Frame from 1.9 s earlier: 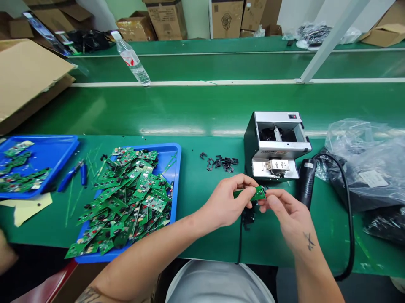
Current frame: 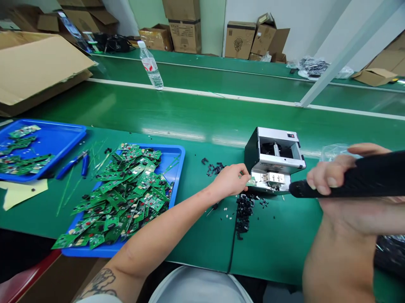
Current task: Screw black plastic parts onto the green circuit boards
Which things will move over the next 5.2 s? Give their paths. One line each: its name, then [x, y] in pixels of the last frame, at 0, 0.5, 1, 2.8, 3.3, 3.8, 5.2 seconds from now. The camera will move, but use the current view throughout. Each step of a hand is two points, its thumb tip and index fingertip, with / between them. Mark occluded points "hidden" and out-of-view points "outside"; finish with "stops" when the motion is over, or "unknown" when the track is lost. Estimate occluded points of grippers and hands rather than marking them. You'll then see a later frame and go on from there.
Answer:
black electric screwdriver: hidden [338, 169] [318, 150] [340, 169] [329, 161] [326, 162] hidden
green circuit board: [251, 181] [244, 178] [240, 179] [244, 177] [243, 178] [242, 178] [195, 137]
left hand: [249, 177]/[248, 181] [249, 177]/[248, 181] [249, 177]/[249, 181] [249, 176]/[248, 181] [250, 177]/[248, 181] [250, 177]/[248, 182] [203, 143]/[205, 139]

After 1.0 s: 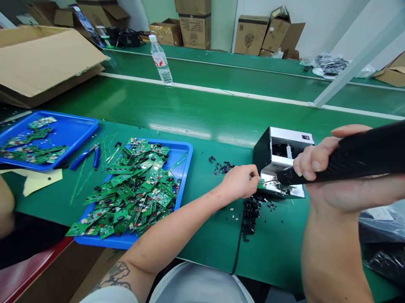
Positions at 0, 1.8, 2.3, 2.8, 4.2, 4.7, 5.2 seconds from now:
black electric screwdriver: [351, 157] [367, 178] [356, 168] [352, 168] hidden hidden [304, 209]
green circuit board: [259, 183] [264, 181] [263, 182] [261, 182] [212, 136] stops
left hand: [259, 179]/[258, 183] [259, 178]/[258, 182] [259, 179]/[257, 183] [259, 178]/[257, 183] [211, 141]/[213, 137] [163, 166]/[158, 162] [164, 161]/[163, 159]
right hand: outside/[324, 138] outside/[340, 158] outside/[327, 145] outside/[326, 152] unknown

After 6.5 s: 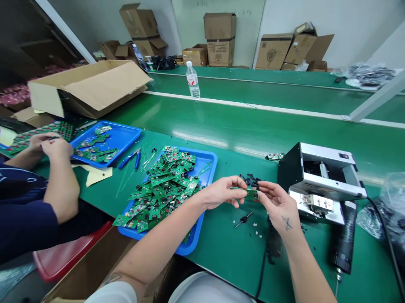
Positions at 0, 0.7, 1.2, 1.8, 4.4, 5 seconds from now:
black electric screwdriver: [344, 237] [344, 237] [344, 237] [344, 237] outside outside
green circuit board: [247, 193] [244, 194] [245, 194] [260, 199] [286, 200] [288, 202]
left hand: [249, 194]/[247, 190] [246, 194]/[247, 191] [246, 194]/[250, 194] [265, 199]/[266, 198] [288, 199]/[285, 199] [289, 200]/[286, 200]
right hand: [259, 191]/[258, 184] [258, 198]/[256, 192] [259, 198]/[259, 193] [275, 206]/[273, 201] unknown

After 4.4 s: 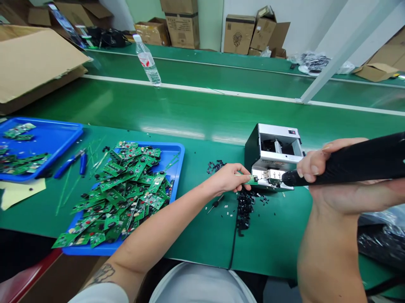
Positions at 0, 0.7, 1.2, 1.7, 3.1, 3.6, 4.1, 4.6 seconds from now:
black electric screwdriver: [351, 162] [335, 169] [326, 157] [316, 144] hidden hidden hidden [314, 162]
right hand: outside/[326, 159] outside/[355, 144] unknown

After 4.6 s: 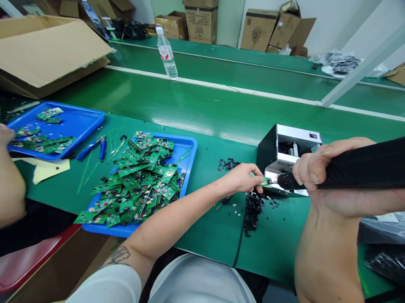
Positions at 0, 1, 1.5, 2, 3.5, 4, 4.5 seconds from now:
black electric screwdriver: [351, 168] [367, 188] [307, 207] [314, 205] stops
green circuit board: [263, 180] [251, 183] [234, 184] [237, 197] [256, 227] [256, 223] [256, 228]
left hand: [264, 181]/[262, 181] [251, 184]/[248, 182] [245, 181]/[240, 185] [247, 182]/[250, 197] [260, 226]/[263, 223] [257, 229]/[267, 221] [262, 234]/[263, 229]
right hand: outside/[318, 158] outside/[358, 173] [310, 194]/[311, 192] [260, 232]/[256, 225] [268, 222]/[265, 232] [270, 222]/[266, 233] [269, 230]/[266, 240]

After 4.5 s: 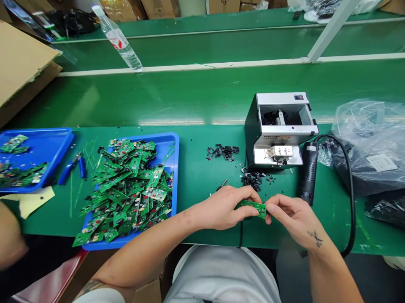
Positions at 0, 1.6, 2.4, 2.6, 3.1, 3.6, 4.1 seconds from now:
black electric screwdriver: [308, 173] [304, 175] [360, 140] [399, 115] [375, 112] [362, 83] [350, 79]
green circuit board: [254, 208] [247, 155] stops
left hand: [260, 213]/[261, 207] [252, 157]/[251, 155] [255, 160]/[251, 158] stops
right hand: [267, 207]/[266, 217] [301, 165]/[313, 159] unknown

